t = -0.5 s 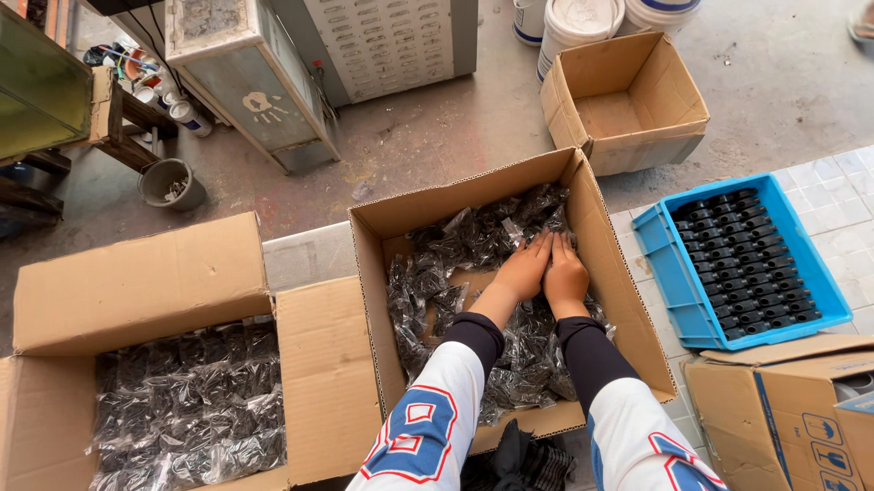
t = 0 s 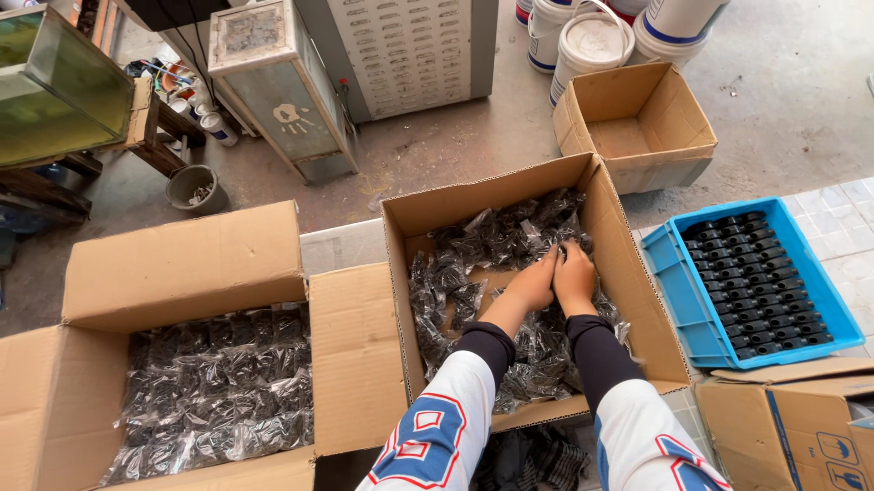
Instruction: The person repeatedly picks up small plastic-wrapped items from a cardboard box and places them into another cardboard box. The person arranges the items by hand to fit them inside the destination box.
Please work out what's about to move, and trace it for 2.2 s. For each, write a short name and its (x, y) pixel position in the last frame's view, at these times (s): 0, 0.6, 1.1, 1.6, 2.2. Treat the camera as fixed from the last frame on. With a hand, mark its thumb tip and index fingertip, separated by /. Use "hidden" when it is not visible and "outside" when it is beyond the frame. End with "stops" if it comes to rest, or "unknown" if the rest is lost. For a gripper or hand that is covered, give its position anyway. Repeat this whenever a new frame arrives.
bunch of plastic-wrapped black parts: (561, 250) (568, 245) (462, 246) (202, 385) (243, 406)
left hand: (552, 296)/(562, 243) (567, 291)/(568, 235) (443, 248)/(456, 225) (183, 406)/(186, 368) (205, 442)/(229, 421)
right hand: (558, 250)/(560, 236) (572, 245)/(570, 232) (485, 235)/(476, 228) (200, 403)/(199, 372) (252, 430)/(263, 408)

